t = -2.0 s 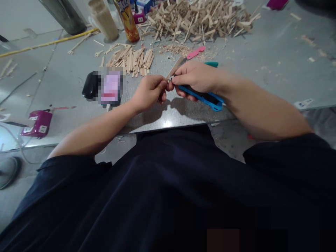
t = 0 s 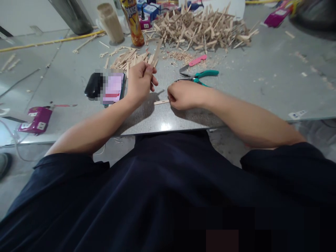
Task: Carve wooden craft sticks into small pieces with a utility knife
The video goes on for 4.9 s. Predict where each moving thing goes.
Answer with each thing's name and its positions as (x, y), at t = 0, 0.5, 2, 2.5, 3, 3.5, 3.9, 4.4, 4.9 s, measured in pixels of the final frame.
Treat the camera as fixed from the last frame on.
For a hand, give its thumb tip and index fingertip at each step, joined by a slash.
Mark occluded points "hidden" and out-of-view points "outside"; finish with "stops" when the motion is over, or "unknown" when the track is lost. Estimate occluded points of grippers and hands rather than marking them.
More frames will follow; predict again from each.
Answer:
wooden craft stick: (156, 55) (160, 58) (163, 65) (172, 71) (176, 69) (178, 70) (174, 65) (155, 46) (161, 52)
narrow wooden craft stick: (163, 102) (164, 90) (167, 75) (165, 75) (172, 79) (170, 75) (169, 72) (168, 69) (168, 67)
left hand: (158, 54)/(154, 74) (155, 68)/(155, 76) (162, 78)/(160, 86) (166, 87)/(165, 91) (176, 80)/(166, 87) (174, 82)/(166, 90) (172, 78)/(167, 87) (161, 68)/(158, 78) (161, 64)/(159, 79)
right hand: (172, 104)/(175, 102) (169, 99)/(177, 97) (165, 80)/(173, 85) (157, 72)/(171, 86) (167, 80)/(171, 82) (169, 81)/(172, 80) (169, 80)/(173, 77) (168, 77)/(176, 78) (167, 75)/(174, 77)

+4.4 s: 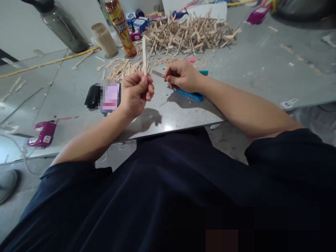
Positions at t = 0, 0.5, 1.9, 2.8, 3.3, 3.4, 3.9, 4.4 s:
blue utility knife: (188, 94) (188, 94) (188, 94) (187, 91) (183, 61) (178, 63) (169, 79) (173, 80)
wooden craft stick: (144, 56) (151, 60) (161, 70) (158, 70) (145, 59) stops
narrow wooden craft stick: (159, 74) (158, 73) (167, 80) (168, 74) (155, 62) (152, 62) (152, 61) (153, 64)
left hand: (152, 74)/(150, 83) (152, 71)/(153, 85) (160, 80)/(157, 86) (157, 80)/(158, 84) (150, 72)/(150, 79) (146, 72)/(147, 78) (147, 71)/(146, 74) (146, 72)/(147, 75)
right hand: (160, 82)/(168, 82) (159, 80)/(166, 81) (163, 85)/(169, 85) (179, 98)/(189, 87) (170, 59)/(178, 59) (167, 68)/(174, 57) (160, 84)/(161, 72) (163, 84)/(162, 78)

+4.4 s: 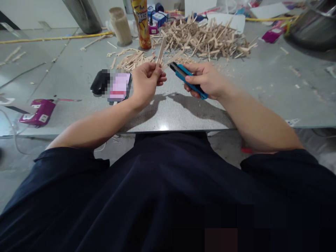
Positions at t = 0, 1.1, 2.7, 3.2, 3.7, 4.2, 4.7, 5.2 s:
blue utility knife: (188, 80) (188, 71) (186, 66) (188, 76) (186, 77) (201, 57) (187, 75) (191, 68)
wooden craft stick: (161, 52) (169, 74) (164, 77) (166, 74) (170, 73) (171, 70) (170, 72) (170, 75)
narrow wooden craft stick: (171, 59) (177, 99) stops
left hand: (160, 67)/(161, 70) (164, 80)/(167, 83) (173, 78)/(168, 84) (171, 85)/(170, 83) (171, 83)/(168, 87) (170, 80)/(165, 85) (168, 81)/(166, 85) (172, 83)/(165, 86)
right hand: (178, 82)/(177, 76) (186, 87)/(181, 61) (175, 81)/(181, 71) (179, 85)/(191, 81) (178, 85)/(183, 81) (185, 68)/(187, 59) (182, 82)/(195, 78) (184, 75)/(191, 77)

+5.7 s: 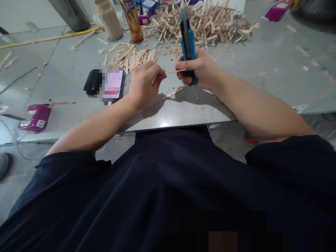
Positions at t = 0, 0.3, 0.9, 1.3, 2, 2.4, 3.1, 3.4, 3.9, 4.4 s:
blue utility knife: (188, 49) (185, 50) (181, 54) (184, 58) (182, 64) (184, 63) (181, 68) (183, 66) (200, 42) (184, 57)
wooden craft stick: (173, 72) (166, 71) (166, 61) (165, 58) (161, 57) (164, 59) (163, 59) (164, 59) (164, 63) (169, 71)
left hand: (165, 76)/(163, 79) (169, 74)/(157, 55) (172, 80)/(166, 78) (167, 74)/(164, 76) (169, 65)/(160, 75) (162, 74)/(157, 75) (165, 71)/(157, 76) (166, 74)/(158, 76) (162, 78)/(158, 80) (167, 67)/(159, 74)
right hand: (170, 63)/(178, 66) (168, 71)/(176, 73) (159, 76)/(178, 76) (172, 62)/(187, 67) (173, 71)/(189, 69) (171, 69)/(193, 64) (169, 76)/(189, 72) (172, 71)/(192, 67) (186, 43)/(204, 52) (167, 73)/(177, 76)

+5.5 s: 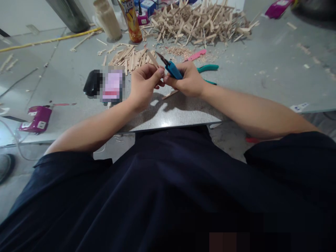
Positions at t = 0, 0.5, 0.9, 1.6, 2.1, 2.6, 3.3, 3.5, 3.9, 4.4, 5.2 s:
blue utility knife: (173, 70) (182, 63) (183, 65) (183, 63) (183, 66) (185, 60) (187, 51) (188, 50) (180, 68) (181, 68) (187, 61)
wooden craft stick: (154, 61) (151, 60) (154, 62) (156, 65) (159, 66) (164, 69) (172, 74) (172, 76) (164, 62) (166, 62) (164, 67)
left hand: (168, 67)/(159, 76) (165, 63)/(156, 73) (168, 64)/(160, 75) (165, 71)/(161, 76) (164, 71)/(161, 77) (166, 76)/(162, 82) (168, 78)/(163, 77) (167, 81)/(164, 83) (160, 67)/(159, 76) (161, 67)/(158, 75) (159, 70)/(158, 77)
right hand: (157, 82)/(171, 85) (171, 72)/(188, 71) (173, 72)/(184, 71) (173, 67)/(183, 68) (172, 73)/(183, 74) unknown

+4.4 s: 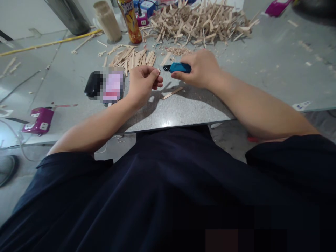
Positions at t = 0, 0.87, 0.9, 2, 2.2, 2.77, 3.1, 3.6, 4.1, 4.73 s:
blue utility knife: (180, 68) (186, 61) (187, 59) (187, 55) (182, 63) (183, 61) (182, 58) (180, 63) (182, 62) (180, 65)
wooden craft stick: (164, 62) (163, 67) (164, 67) (167, 85) stops
narrow wooden craft stick: (172, 93) (172, 93) (172, 93) (175, 77) (170, 78) (171, 77) (167, 67) (161, 53) (161, 53) (158, 56)
left hand: (161, 67)/(158, 75) (159, 70)/(158, 78) (159, 72)/(158, 78) (162, 83)/(164, 82) (163, 79)/(165, 80) (167, 79)/(168, 81) (162, 74)/(163, 78) (156, 65)/(156, 70) (153, 66)/(155, 69) (159, 64)/(156, 71)
right hand: (170, 74)/(189, 73) (177, 69)/(195, 65) (177, 67)/(196, 65) (172, 62)/(182, 69) (169, 81)/(180, 78) (169, 79)/(179, 75) (172, 66)/(179, 66) (171, 69)/(178, 71) (171, 67)/(181, 71) (171, 71)/(183, 74)

